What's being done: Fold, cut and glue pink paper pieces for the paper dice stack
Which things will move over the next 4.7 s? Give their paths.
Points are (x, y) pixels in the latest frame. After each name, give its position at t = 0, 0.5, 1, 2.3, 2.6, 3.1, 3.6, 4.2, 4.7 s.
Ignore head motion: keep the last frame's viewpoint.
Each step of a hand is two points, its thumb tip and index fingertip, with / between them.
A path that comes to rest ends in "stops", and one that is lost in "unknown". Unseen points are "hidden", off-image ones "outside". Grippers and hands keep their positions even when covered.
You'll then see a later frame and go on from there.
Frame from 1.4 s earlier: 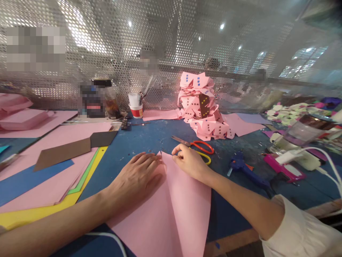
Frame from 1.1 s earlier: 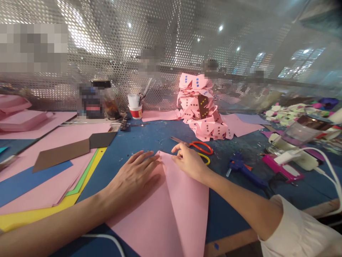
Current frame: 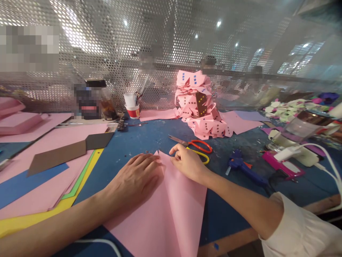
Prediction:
creased pink paper sheet: (162, 208) (162, 208) (162, 208) (163, 206) (162, 207) (162, 206) (156, 200) (151, 186) (146, 132)
left hand: (157, 175)/(163, 170) (158, 176)/(164, 169) (158, 176)/(164, 169) (157, 177)/(161, 172) (158, 177)/(162, 174) (158, 173)/(163, 168) (155, 157)/(150, 143) (152, 156)/(154, 154) unknown
right hand: (174, 159)/(172, 155) (174, 159)/(172, 155) (175, 159)/(173, 156) (174, 157)/(173, 154) (174, 159)/(173, 156) (173, 156)/(173, 152) (169, 151)/(172, 147) (172, 146)/(175, 149) (182, 106)/(184, 109)

